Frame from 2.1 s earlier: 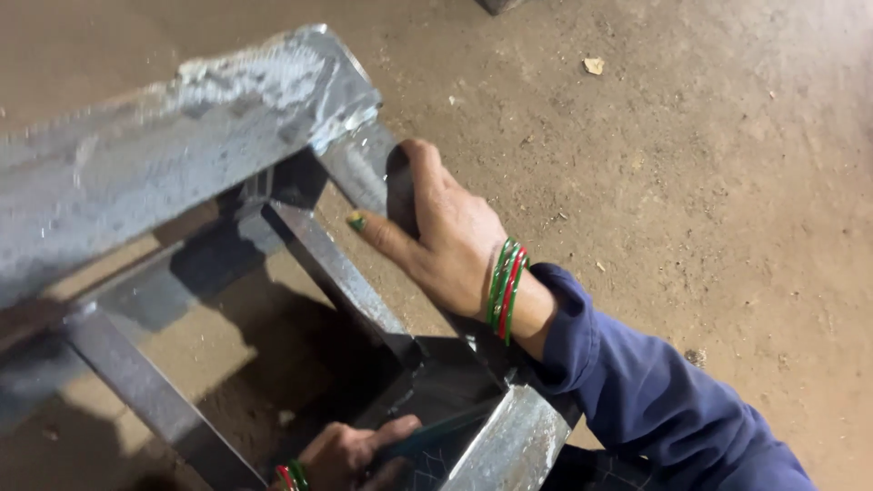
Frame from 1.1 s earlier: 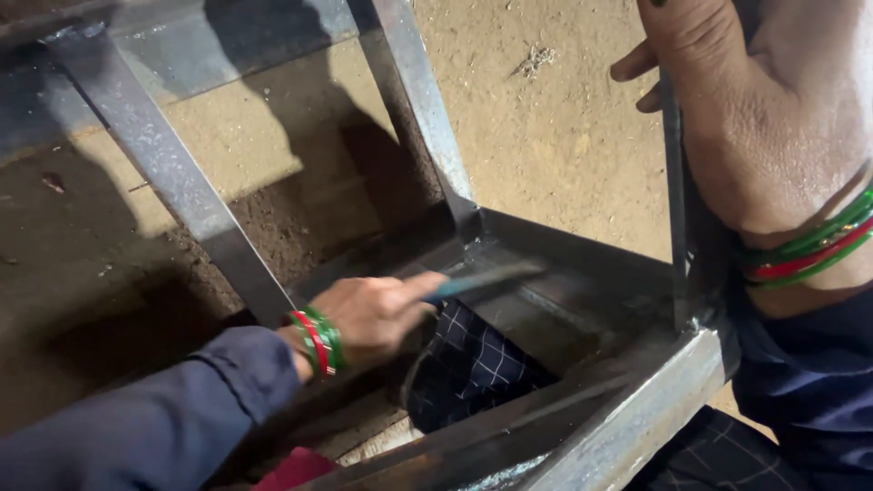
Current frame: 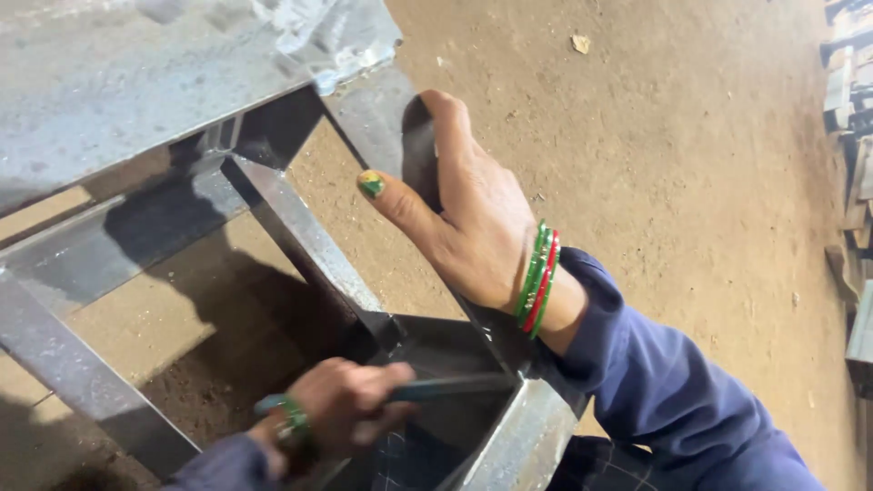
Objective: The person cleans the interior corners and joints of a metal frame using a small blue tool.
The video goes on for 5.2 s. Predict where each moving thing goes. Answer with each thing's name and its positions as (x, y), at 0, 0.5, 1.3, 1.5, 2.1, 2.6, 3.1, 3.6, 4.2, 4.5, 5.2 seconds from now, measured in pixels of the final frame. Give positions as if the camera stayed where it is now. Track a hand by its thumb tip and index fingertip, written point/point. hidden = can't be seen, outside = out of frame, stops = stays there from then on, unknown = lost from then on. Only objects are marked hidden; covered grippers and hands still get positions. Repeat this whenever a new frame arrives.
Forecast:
blue metal chisel: (398, 393) (385, 382) (379, 386) (372, 390) (360, 395) (401, 381) (403, 388) (403, 384) (348, 394) (384, 392) (354, 395)
left hand: (394, 403)/(391, 384) (396, 394)/(378, 376) (388, 400)/(383, 375) (384, 410)/(367, 393) (380, 401)/(366, 397) (413, 395)/(403, 377) (427, 408)/(408, 386) (425, 408)/(403, 387) (379, 403)/(370, 389) (402, 407)/(387, 395) (371, 403)/(363, 392)

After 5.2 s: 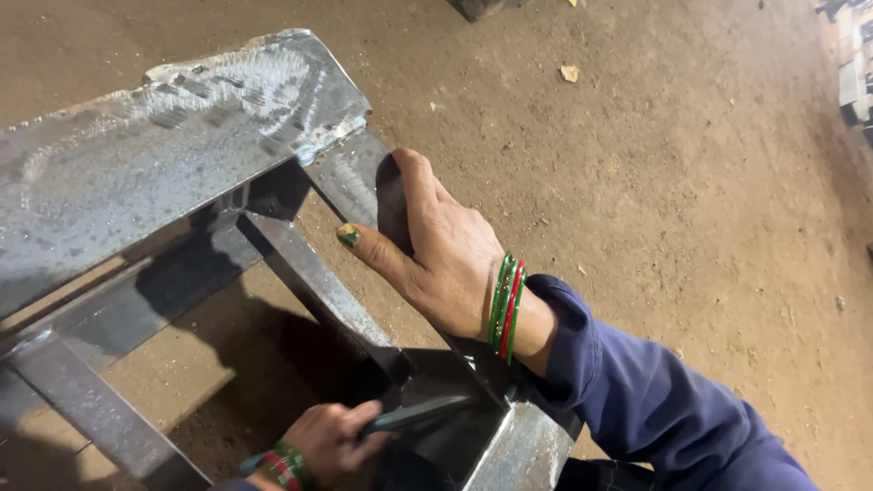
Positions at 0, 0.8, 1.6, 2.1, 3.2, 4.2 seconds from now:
left hand: (383, 434)/(374, 424) (392, 434)/(377, 425) (402, 439)/(389, 429) (386, 437)/(368, 428) (390, 439)/(367, 434) (389, 436)/(375, 450)

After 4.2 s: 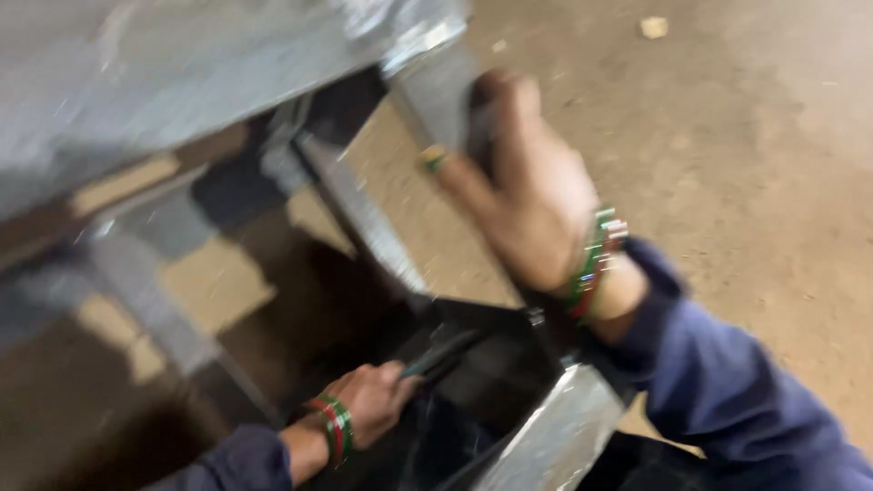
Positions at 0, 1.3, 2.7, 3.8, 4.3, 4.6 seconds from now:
blue metal chisel: (396, 381) (354, 306) (362, 307) (365, 363) (338, 342) (327, 352)
left hand: (415, 380)/(399, 391) (369, 300)/(352, 311) (363, 301)/(356, 316) (384, 367)/(413, 325) (364, 359)/(410, 328) (354, 365)/(405, 334)
right hand: (440, 161)/(492, 80) (460, 146)/(469, 130) (484, 148)/(482, 129) (489, 142)/(481, 126) (478, 142)/(477, 123) (477, 148)/(478, 137)

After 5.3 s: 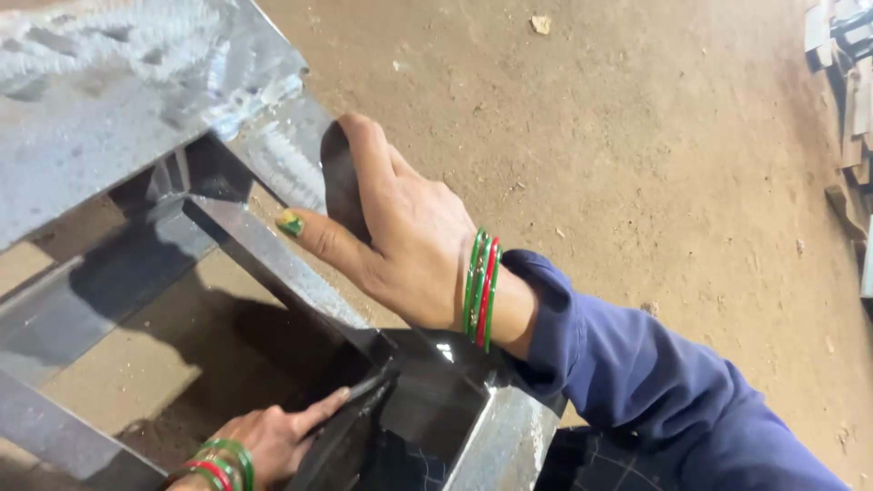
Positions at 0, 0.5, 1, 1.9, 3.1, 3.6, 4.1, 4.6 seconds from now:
blue metal chisel: (293, 427) (315, 400) (319, 404) (323, 416) (324, 423) (353, 425) (341, 429) (335, 425)
left hand: (316, 433)/(352, 381) (319, 419)/(357, 371) (335, 415)/(368, 368) (317, 436)/(366, 380) (321, 419)/(368, 370) (337, 437)/(394, 378) (339, 442)/(374, 380) (328, 432)/(366, 375)
right hand: (294, 224)/(344, 121) (296, 220)/(349, 117) (297, 221)/(348, 139) (305, 223)/(352, 131) (308, 222)/(355, 126) (314, 221)/(364, 121) (309, 222)/(360, 122) (310, 223)/(358, 124)

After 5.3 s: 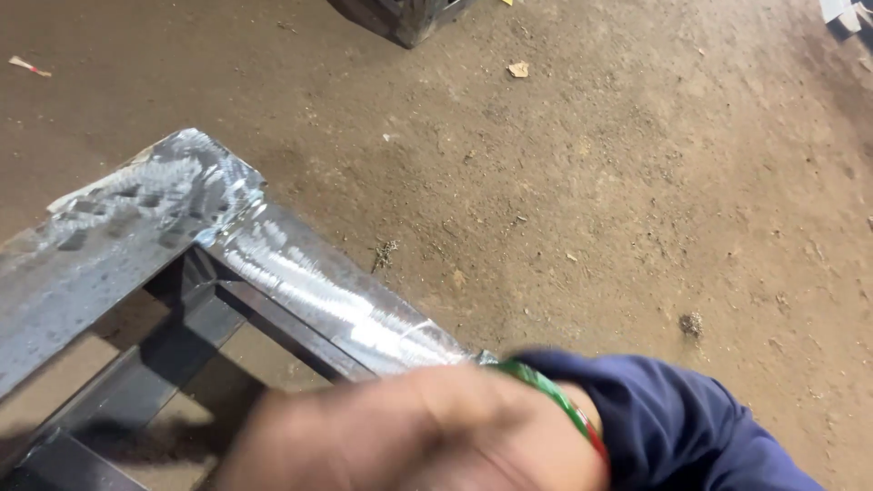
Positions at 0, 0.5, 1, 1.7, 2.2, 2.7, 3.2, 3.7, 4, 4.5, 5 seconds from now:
blue metal chisel: hidden hidden (347, 457) (341, 449) (353, 480) (365, 453) (382, 468) (361, 431) (305, 347) (332, 362) (314, 344)
right hand: (358, 385)/(327, 303) (402, 451)/(359, 326) outside (292, 352)/(249, 253) (303, 314)/(253, 223) (296, 309)/(240, 222) (311, 311)/(254, 221) (311, 310)/(259, 216) (308, 309)/(269, 213) (313, 303)/(260, 212) (314, 304)/(261, 214)

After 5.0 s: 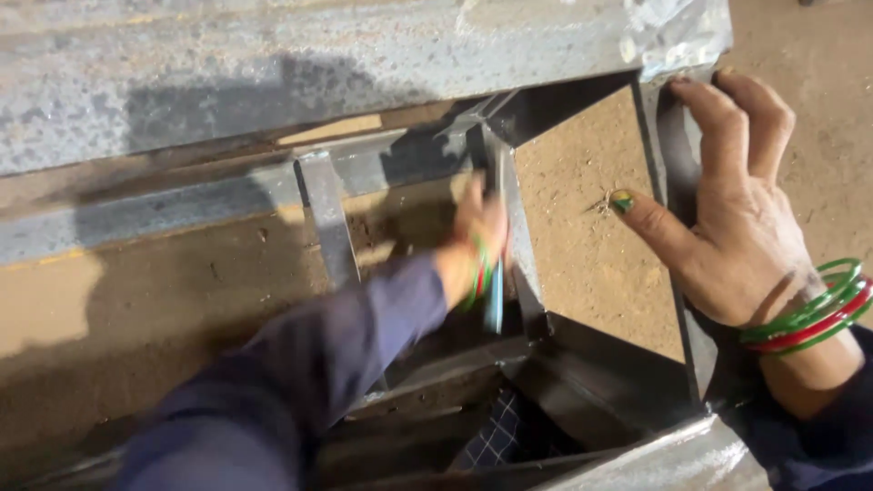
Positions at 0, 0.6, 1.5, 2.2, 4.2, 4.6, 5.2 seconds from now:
blue metal chisel: (495, 235) (497, 248) (493, 210) (434, 253) (232, 220) (236, 217) (261, 210)
left hand: (500, 189)/(495, 171) (497, 206)/(486, 188) (511, 173)/(516, 178) (451, 238)/(454, 201) (226, 225)/(218, 197) (236, 247)/(247, 220) (264, 227)/(266, 212)
right hand: (621, 204)/(689, 81) (620, 205)/(686, 86) (638, 211)/(706, 92) (641, 205)/(690, 100) (741, 175)/(736, 169) (700, 181)/(727, 151) (555, 120)/(551, 26)

